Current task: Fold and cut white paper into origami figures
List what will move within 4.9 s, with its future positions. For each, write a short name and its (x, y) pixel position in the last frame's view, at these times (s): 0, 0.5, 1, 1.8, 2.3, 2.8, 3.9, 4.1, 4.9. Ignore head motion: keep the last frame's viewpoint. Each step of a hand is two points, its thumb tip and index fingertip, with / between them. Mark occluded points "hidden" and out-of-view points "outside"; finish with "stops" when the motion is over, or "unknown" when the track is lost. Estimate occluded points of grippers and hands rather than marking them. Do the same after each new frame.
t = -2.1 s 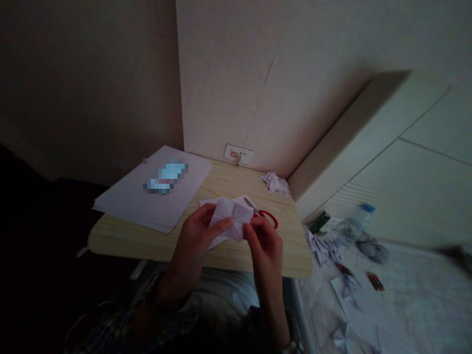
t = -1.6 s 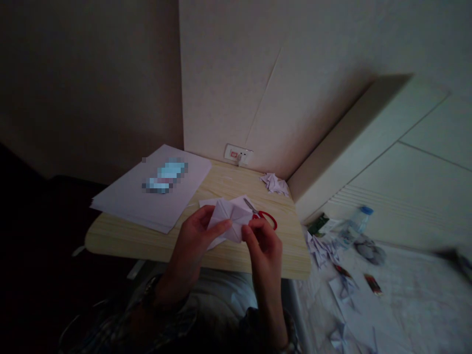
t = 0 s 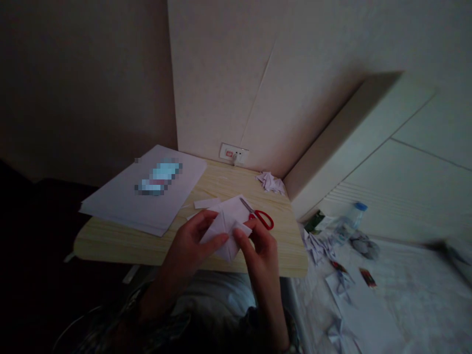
folded white origami paper: (225, 234) (225, 233) (225, 231) (224, 234) (224, 231) (229, 240) (224, 262) (225, 261) (230, 260)
left hand: (230, 234)/(224, 221) (230, 231)/(221, 216) (226, 230)/(218, 215) (208, 233)/(235, 229) (223, 230)/(224, 229) (220, 235)/(224, 242) (212, 253)/(227, 258) (214, 254)/(230, 259) (228, 248)/(228, 218)
right hand: (235, 230)/(236, 239) (234, 227)/(237, 240) (240, 228)/(237, 233) (246, 227)/(244, 244) (241, 232)/(242, 240) (243, 235)/(241, 239) (249, 256)/(230, 257) (245, 260)/(229, 257) (249, 252)/(236, 257)

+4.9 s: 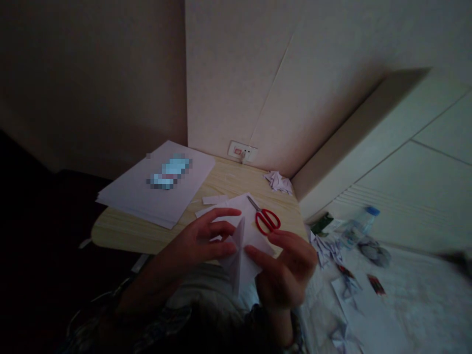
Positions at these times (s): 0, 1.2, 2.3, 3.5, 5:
folded white origami paper: (241, 256) (233, 234) (225, 221) (233, 226) (228, 236)
left hand: (239, 244)/(239, 214) (239, 236)/(230, 224) (232, 220)/(218, 197) (233, 220)/(238, 215) (224, 219)/(235, 221)
right hand: (260, 249)/(247, 253) (239, 229)/(242, 235) (239, 226)/(237, 241) (251, 226)/(251, 220) (243, 235)/(234, 228)

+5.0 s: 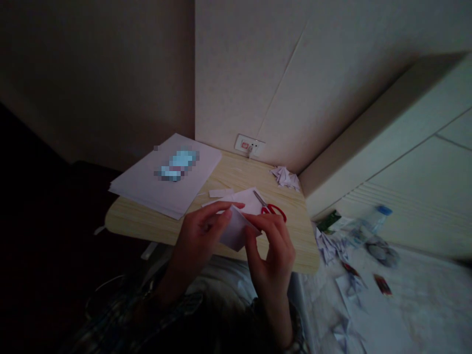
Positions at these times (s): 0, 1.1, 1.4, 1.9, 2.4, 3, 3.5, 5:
folded white origami paper: (236, 227) (232, 235) (230, 236) (229, 236) (228, 234) (227, 233) (231, 224) (235, 222)
right hand: (251, 227)/(242, 219) (248, 233)/(237, 214) (246, 234)/(237, 213) (246, 235)/(236, 212) (247, 237)/(233, 208) (243, 241)/(233, 214) (238, 225)/(236, 233) (241, 222)/(242, 237)

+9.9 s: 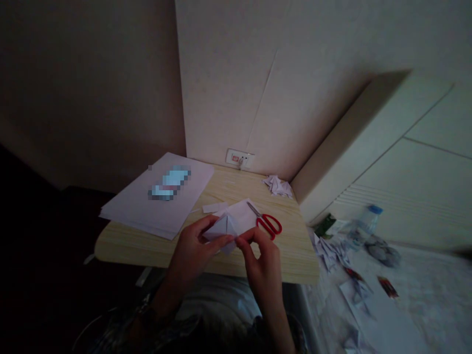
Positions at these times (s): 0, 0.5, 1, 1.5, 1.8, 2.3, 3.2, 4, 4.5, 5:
folded white origami paper: (224, 231) (225, 234) (232, 229) (234, 234) (232, 241) (234, 244) (242, 233) (245, 233) stops
left hand: (235, 233)/(230, 226) (238, 237)/(234, 226) (230, 228)/(221, 211) (230, 226)/(224, 213) (233, 231)/(225, 215) (237, 235)/(225, 223) (243, 246)/(247, 227) (239, 248)/(239, 239) (243, 245)/(239, 221) (243, 244)/(236, 232)
right hand: (239, 236)/(238, 248) (238, 237)/(239, 241) (235, 241)/(238, 248) (250, 240)/(241, 236) (248, 246)/(244, 237) (240, 252)/(237, 258) (248, 234)/(251, 238) (244, 236)/(252, 227) (247, 234)/(261, 221) (246, 233)/(261, 227)

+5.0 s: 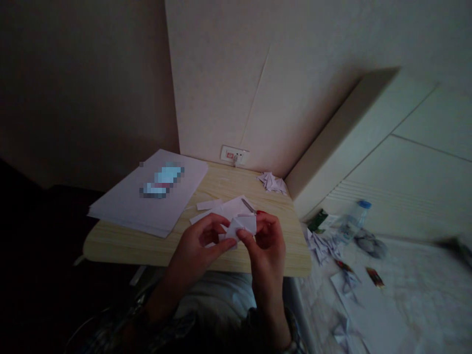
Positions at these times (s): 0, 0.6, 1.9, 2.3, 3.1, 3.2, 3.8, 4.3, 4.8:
folded white origami paper: (240, 227) (241, 227) (232, 216) (230, 216) (231, 215) (228, 216) (233, 235) (232, 238) (231, 232)
left hand: (236, 239)/(229, 228) (233, 236)/(229, 232) (232, 236)/(221, 232) (231, 236)/(218, 235) (232, 231)/(225, 226) (228, 228)/(223, 227) (236, 235)/(231, 234) (236, 238)/(229, 242) (236, 237)/(229, 236)
right hand: (239, 228)/(254, 222) (243, 227)/(258, 218) (234, 235)/(240, 243) (233, 235)/(241, 244) (232, 234)/(241, 244) (231, 237)/(240, 245) (238, 233)/(246, 244) (239, 236)/(245, 243) (241, 233)/(242, 240)

